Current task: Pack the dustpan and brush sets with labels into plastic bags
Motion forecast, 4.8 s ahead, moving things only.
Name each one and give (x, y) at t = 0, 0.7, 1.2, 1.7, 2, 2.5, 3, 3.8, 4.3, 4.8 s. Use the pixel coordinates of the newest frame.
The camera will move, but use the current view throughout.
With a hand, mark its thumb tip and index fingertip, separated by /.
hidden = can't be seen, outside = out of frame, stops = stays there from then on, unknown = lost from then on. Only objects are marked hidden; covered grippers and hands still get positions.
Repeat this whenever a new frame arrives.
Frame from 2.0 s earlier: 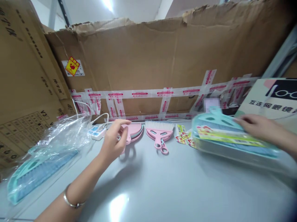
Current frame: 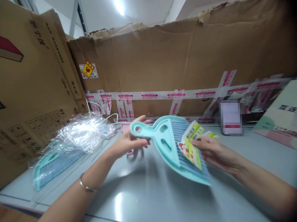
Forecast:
teal dustpan: (175, 147) (165, 157) (132, 128) (137, 130) (127, 126) (140, 171) (155, 171) (158, 145) (159, 146) (164, 154)
teal brush with blue bristles: (175, 142) (162, 156) (165, 124) (164, 131) (163, 130) (163, 130) (163, 130) hidden hidden hidden
left hand: (146, 137)/(144, 115) (152, 151)/(152, 137) (131, 129)/(125, 126) (140, 137)/(136, 134) (124, 124)/(118, 127) (119, 121)/(121, 116) (129, 124)/(132, 121) (145, 137)/(145, 133) (148, 140)/(149, 135) (146, 150)/(150, 142)
right hand: (186, 142)/(184, 143) (158, 152)/(155, 141) (173, 126)/(166, 128) (175, 137)/(163, 134) (177, 134)/(167, 130) (176, 137)/(174, 127) (169, 155)/(153, 154) (171, 147)/(166, 136) (181, 132)/(177, 133) unknown

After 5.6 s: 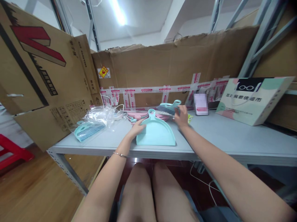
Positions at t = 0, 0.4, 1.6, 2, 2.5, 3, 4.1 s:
teal dustpan: (155, 132) (158, 138) (152, 140) (153, 140) (156, 141) (155, 145) (154, 142)
teal brush with blue bristles: (169, 108) (181, 106) (151, 136) (152, 136) (154, 137) (153, 140) (153, 138)
left hand: (146, 126)/(148, 122) (147, 131)/(149, 126) (144, 130)/(147, 129) (147, 131)/(147, 130) (146, 132)/(147, 130) (148, 130)/(147, 131) (146, 129)/(143, 133)
right hand: (176, 108)/(174, 107) (190, 104)/(188, 100) (156, 131)/(155, 130) (156, 127)/(155, 125) (149, 127)/(150, 121) (148, 128)/(148, 121) (153, 130)/(151, 120)

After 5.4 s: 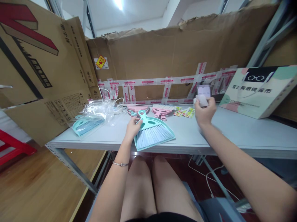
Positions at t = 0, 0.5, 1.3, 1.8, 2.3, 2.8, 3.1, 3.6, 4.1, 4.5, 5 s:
teal dustpan: (152, 133) (153, 130) (152, 130) (153, 130) (159, 128) (160, 128) (160, 129) (183, 134) (201, 148) (185, 149) (173, 134)
teal brush with blue bristles: (151, 128) (151, 127) (151, 127) (152, 126) (158, 124) (159, 124) (159, 125) (183, 129) (199, 142) (183, 144) (171, 131)
yellow-green paper label: (202, 101) (155, 128) (154, 132) (155, 132) (162, 129) (163, 128) (163, 129) (191, 136) (210, 148) (189, 147) (174, 135)
clear plastic bag: (102, 110) (102, 110) (102, 110) (102, 110) (102, 110) (102, 110) (103, 110) (141, 98) (155, 121) (162, 120) (166, 117)
left hand: (143, 121)/(141, 121) (142, 121)/(140, 121) (144, 122)/(143, 121) (146, 130)/(143, 118) (152, 129)/(145, 118) (124, 119)/(121, 116) (113, 118)/(112, 115) (131, 110)/(135, 97) (146, 130)/(151, 129) (147, 127)/(154, 122) (150, 127)/(155, 125)
right hand: (196, 102)/(197, 101) (144, 134)/(140, 133) (141, 146)/(145, 132) (148, 150)/(158, 138) (163, 130)/(166, 124) (163, 130)/(167, 126) (163, 131)/(167, 126) (188, 140)/(190, 133) (202, 149)/(212, 142) (188, 146)/(199, 139) (172, 137)/(180, 130)

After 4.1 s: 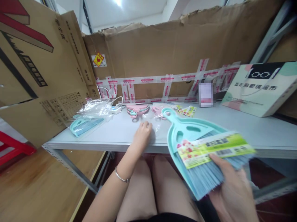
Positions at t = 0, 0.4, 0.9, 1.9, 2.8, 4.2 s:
teal dustpan: (204, 150) (186, 150) (174, 135) (160, 131) (157, 122) (154, 123)
teal brush with blue bristles: (202, 143) (185, 145) (172, 131) (159, 127) (156, 119) (153, 119)
yellow-green paper label: (214, 150) (191, 148) (175, 136) (160, 133) (156, 123) (153, 124)
clear plastic bag: (155, 121) (163, 120) (168, 119) (156, 122) (152, 117) (153, 118)
left hand: (146, 130)/(151, 129) (146, 127)/(154, 122) (150, 127)/(155, 125) (148, 127)/(146, 120) (147, 126)/(142, 116) (142, 121)/(142, 118)
right hand: (205, 151)/(216, 143) (190, 148)/(201, 140) (174, 138)/(181, 131) (159, 135)/(165, 132) (171, 115)/(170, 115) (161, 125)/(159, 119)

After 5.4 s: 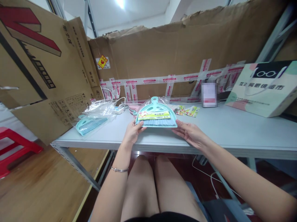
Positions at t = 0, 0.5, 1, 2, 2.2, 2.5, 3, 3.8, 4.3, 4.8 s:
teal dustpan: (156, 115) (161, 123) (161, 122) (165, 124) (166, 122) (164, 123) (161, 131) (159, 131) (158, 131) (156, 122)
teal brush with blue bristles: (156, 112) (161, 120) (161, 118) (165, 121) (165, 119) (163, 120) (160, 128) (158, 128) (157, 128) (155, 118)
yellow-green paper label: (155, 115) (159, 123) (158, 122) (163, 122) (164, 121) (162, 121) (158, 129) (157, 132) (157, 133) (155, 125)
clear plastic bag: (156, 112) (161, 121) (161, 120) (165, 123) (166, 122) (164, 124) (161, 133) (160, 131) (159, 132) (156, 122)
left hand: (145, 121)/(144, 119) (148, 126)/(148, 122) (146, 124)/(144, 123) (150, 124)/(152, 123) (150, 124)/(148, 123) (153, 129)/(146, 122) (153, 150)/(153, 135) (148, 140)/(148, 144) (147, 136)/(142, 133) (145, 126)/(140, 124)
right hand: (175, 121)/(172, 121) (176, 120)/(177, 120) (175, 119)/(173, 121) (180, 136)/(180, 132) (181, 134)/(182, 133) (179, 132)/(178, 134) (177, 136)/(179, 142) (177, 137)/(178, 141) (173, 136)/(176, 134) (162, 127)/(171, 122)

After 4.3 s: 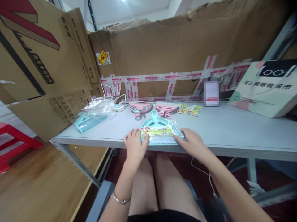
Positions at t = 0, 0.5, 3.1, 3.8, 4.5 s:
teal dustpan: (160, 129) (158, 120) (252, 115) stops
teal brush with blue bristles: (159, 126) (157, 116) (251, 112) stops
yellow-green paper label: (158, 131) (157, 124) (252, 115) stops
clear plastic bag: (160, 130) (158, 120) (254, 117) stops
pink dustpan: (141, 105) (141, 105) (162, 116) (160, 119) (156, 122)
pink brush with white bristles: (166, 108) hidden hidden hidden (176, 111)
left hand: (148, 135)/(143, 132) (146, 124)/(141, 122) (158, 101)/(162, 98) (155, 114)/(158, 104) (153, 113)/(154, 111)
right hand: (175, 135)/(177, 132) (164, 125)/(173, 120) (168, 110)/(169, 112) unknown

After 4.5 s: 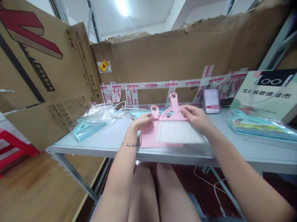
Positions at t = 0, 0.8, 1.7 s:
pink brush with white bristles: (177, 120) (157, 126) (159, 128)
left hand: (154, 122)/(155, 119) (158, 115)/(157, 115) (160, 118)/(157, 122)
right hand: (180, 109)/(177, 110) (161, 116)/(165, 112) (160, 120)/(162, 126)

